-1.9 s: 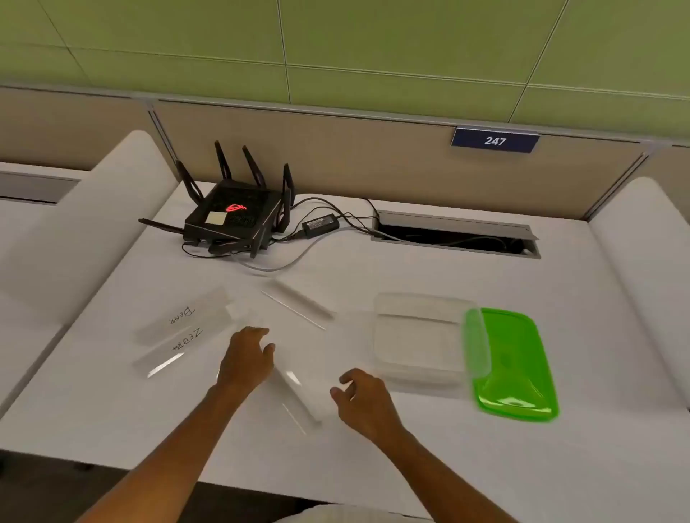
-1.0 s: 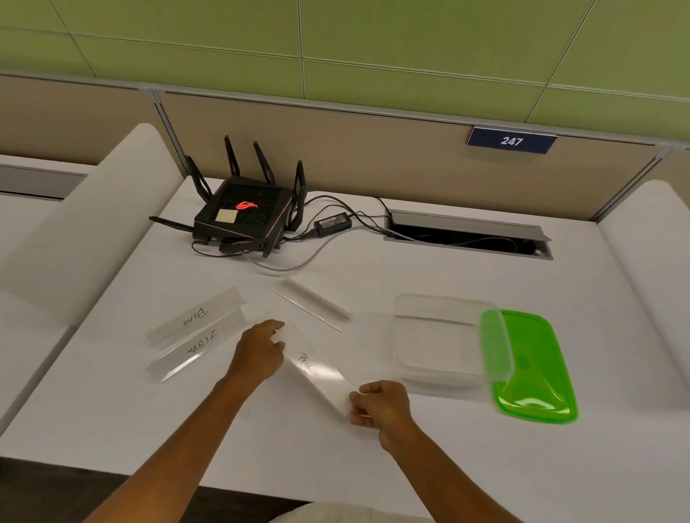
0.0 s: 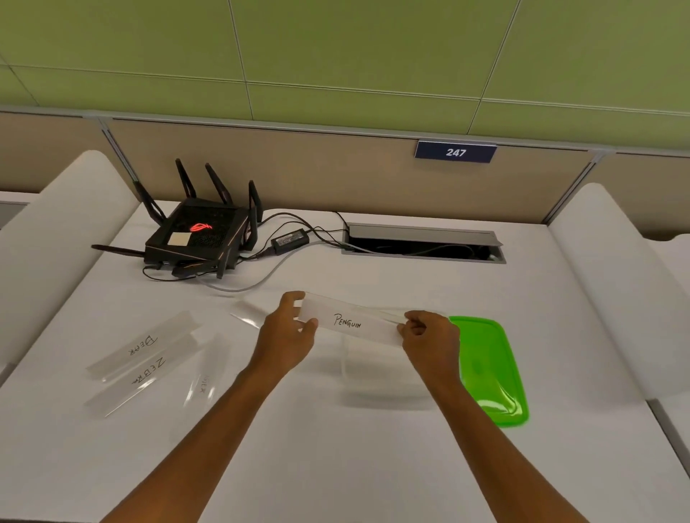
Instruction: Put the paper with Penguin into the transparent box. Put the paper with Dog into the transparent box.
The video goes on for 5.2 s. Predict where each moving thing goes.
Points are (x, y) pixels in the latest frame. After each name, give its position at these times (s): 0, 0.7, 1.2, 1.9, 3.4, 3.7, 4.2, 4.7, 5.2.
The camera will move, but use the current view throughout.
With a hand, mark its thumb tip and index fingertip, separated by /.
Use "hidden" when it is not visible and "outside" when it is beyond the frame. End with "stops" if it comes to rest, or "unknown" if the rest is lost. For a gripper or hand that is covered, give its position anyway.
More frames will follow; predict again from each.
clear label strip marked Penguin: (353, 322) (389, 334) (386, 341) stops
clear label strip marked Dog: (257, 317) (257, 317) (257, 317) (257, 317) (258, 318) (259, 317) (261, 304) (295, 294) (390, 315)
left hand: (312, 319)/(301, 293) (360, 341)/(348, 319) (362, 348)/(364, 333) (373, 348)/(376, 347) (223, 288)/(217, 300) (227, 294)/(226, 301) (214, 290)/(217, 287) (242, 292)/(247, 279) (346, 314)/(341, 300)
right hand: (402, 327)/(404, 317) (434, 336)/(443, 335) (415, 335)/(434, 329) (414, 337)/(425, 335) (298, 322)/(302, 331) (294, 332)/(296, 331) (296, 314)/(307, 301) (344, 299)/(348, 283) (439, 324)/(440, 305)

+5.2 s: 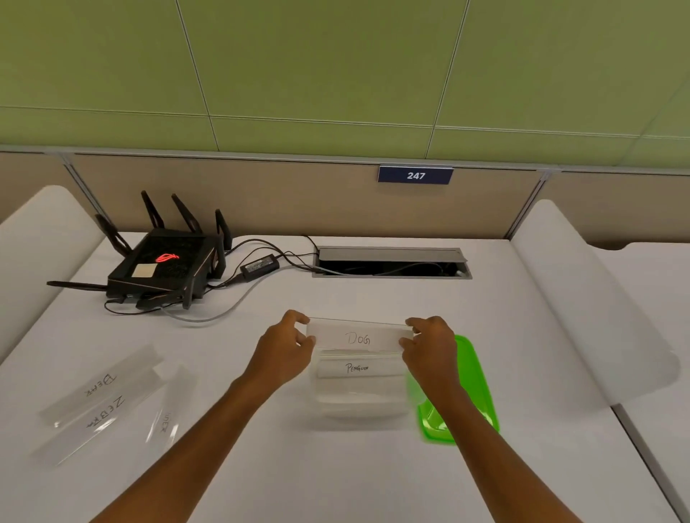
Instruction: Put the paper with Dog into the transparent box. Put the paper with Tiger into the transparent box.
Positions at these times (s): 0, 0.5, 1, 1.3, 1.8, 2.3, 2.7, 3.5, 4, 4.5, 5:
clear label strip marked Dog: (359, 336) (363, 365) (365, 381) (365, 390) (367, 398) (367, 399) (364, 399) stops
clear label strip marked Tiger: (167, 416) (167, 416) (167, 416) (167, 416) (167, 416) (167, 416) (167, 416) (160, 422) (182, 391) (213, 347) (259, 350)
left hand: (314, 337)/(309, 324) (323, 371)/(314, 353) (330, 395)/(327, 380) (329, 403)/(339, 393) (335, 400)/(345, 397) (340, 399)/(341, 395) (275, 370)/(268, 369) (151, 436)/(147, 427) (166, 405)/(165, 396) (210, 366)/(200, 357) (245, 347)/(222, 335)
right hand: (407, 343)/(408, 324) (403, 365)/(411, 346) (399, 366)/(410, 357) (394, 372)/(406, 366) (393, 378)/(406, 381) (400, 372)/(411, 384) (325, 355)/(329, 356) (163, 444)/(187, 420) (182, 423)/(199, 419) (243, 386)/(246, 390) (315, 361)/(316, 355)

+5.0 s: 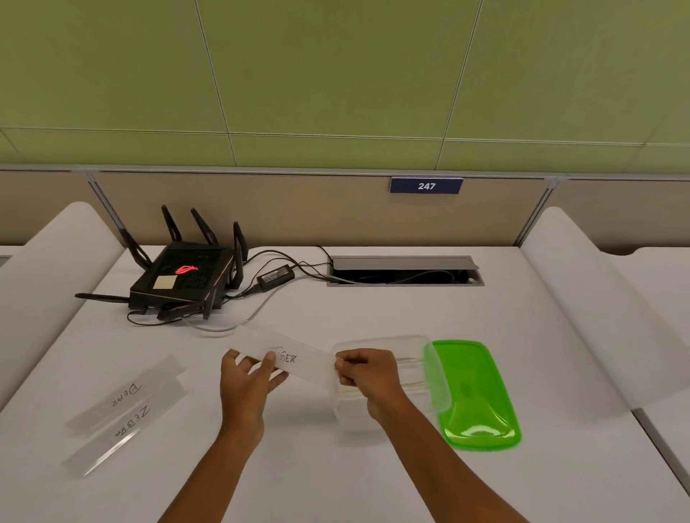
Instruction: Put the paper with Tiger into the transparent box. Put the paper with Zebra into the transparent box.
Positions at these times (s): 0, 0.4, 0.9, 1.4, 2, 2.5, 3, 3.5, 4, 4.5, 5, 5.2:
clear label strip marked Tiger: (284, 357) (340, 358) (388, 370) (386, 388) (386, 401) stops
clear label strip marked Zebra: (127, 426) (127, 426) (127, 426) (127, 426) (127, 426) (127, 426) (127, 426) (127, 426) (127, 426) (133, 423) (157, 431) (177, 411)
left hand: (272, 354)/(249, 342) (291, 350)/(289, 338) (348, 373)/(339, 356) (362, 396)/(360, 391) (365, 406)/(370, 396) (367, 400)/(368, 398) (286, 383)/(285, 388) (148, 442)/(153, 438) (71, 473)/(54, 474) (81, 464)/(84, 457) (125, 474)/(125, 462) (159, 453)/(154, 447)
right hand: (339, 367)/(340, 361) (397, 356)/(393, 348) (438, 363)/(435, 352) (420, 374)/(427, 362) (415, 388)/(426, 384) (424, 382)/(434, 383) (371, 350)/(374, 350) (239, 409)/(246, 398) (164, 408)/(187, 378) (166, 404)/(178, 380) (189, 395)/(205, 375) (200, 394)/(221, 369)

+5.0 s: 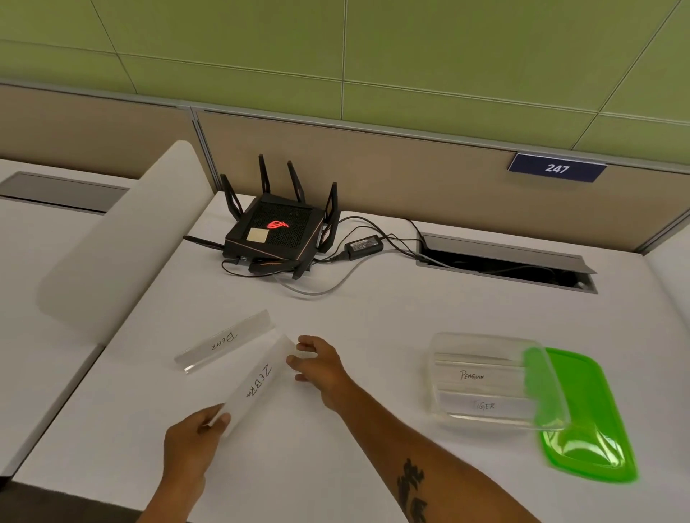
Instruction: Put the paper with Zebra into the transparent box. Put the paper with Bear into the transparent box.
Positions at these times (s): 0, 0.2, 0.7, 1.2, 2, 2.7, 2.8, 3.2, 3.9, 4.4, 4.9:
clear label strip marked Zebra: (254, 384) (274, 369) (331, 332) (377, 337) (487, 358) (494, 368) (493, 369) (495, 374) (493, 376) (479, 373) (479, 373)
left hand: (229, 420)/(227, 408) (262, 408)/(255, 401) (363, 373)/(358, 365) (416, 370)/(404, 369) (442, 350)/(437, 337) (471, 382)/(450, 349) (475, 386)/(451, 353) (484, 392)/(480, 372) (486, 381)/(484, 380) (403, 351)/(399, 340) (246, 381)/(245, 373)
right hand: (290, 357)/(301, 339) (304, 360)/(320, 338) (370, 369)/(372, 371) (436, 364)/(439, 356) (548, 363)/(549, 352) (543, 366)/(544, 356) (540, 364)/(543, 354) (525, 363)/(536, 360) (516, 372)/(525, 369) (483, 334)/(482, 330) (332, 364)/(336, 352)

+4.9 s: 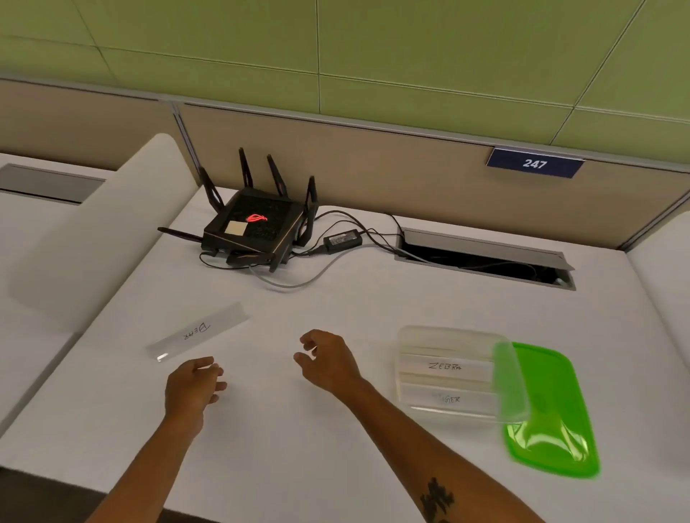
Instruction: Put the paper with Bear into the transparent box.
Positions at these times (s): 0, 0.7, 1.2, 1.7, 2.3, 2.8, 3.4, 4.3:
clear label strip marked Bear: (197, 331) (201, 326) (215, 306) (282, 296) (394, 315) (452, 353) (464, 376) (460, 396)
left hand: (213, 370)/(213, 362) (194, 333)/(195, 318) (207, 311)/(208, 304) (279, 296)/(273, 288) (349, 307)/(334, 293) (408, 353)/(406, 336) (431, 378)/(417, 361) (431, 402)/(427, 394)
right hand: (296, 355)/(302, 343) (237, 345)/(249, 330) (254, 343)/(258, 333) (314, 332)/(316, 326) (449, 333)/(447, 320) (507, 358)/(503, 344) (522, 373)/(514, 360) (493, 392)/(506, 383)

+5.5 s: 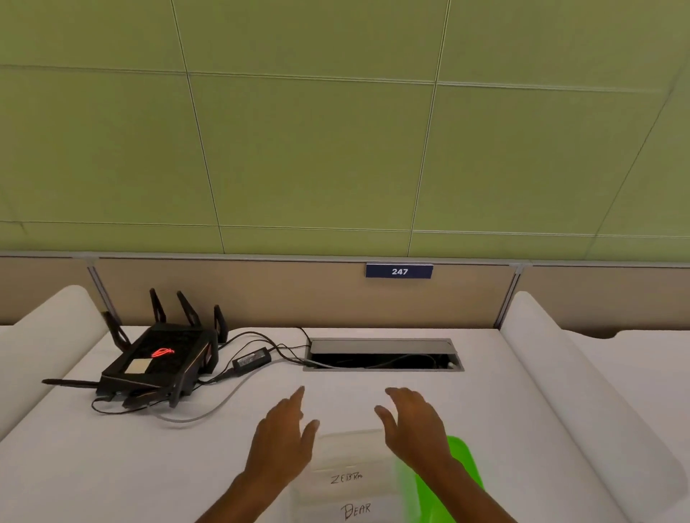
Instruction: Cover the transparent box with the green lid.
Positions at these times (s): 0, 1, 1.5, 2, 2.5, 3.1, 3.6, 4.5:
green plastic lid: (448, 487) (448, 487) (448, 487) (453, 503) (469, 460) (416, 401) (358, 446) (353, 477)
left hand: (315, 415)/(300, 381) (332, 310)/(320, 285) (374, 504)/(350, 452) outside/(350, 489) outside/(351, 481) (347, 440)/(330, 403) (297, 454)/(291, 429) (300, 482)/(288, 461)
right hand: (379, 409)/(387, 392) (396, 288)/(404, 287) (420, 500)/(425, 480) outside (489, 518)/(484, 510) (478, 411)/(471, 405) (420, 429)/(414, 425) (405, 453)/(403, 452)

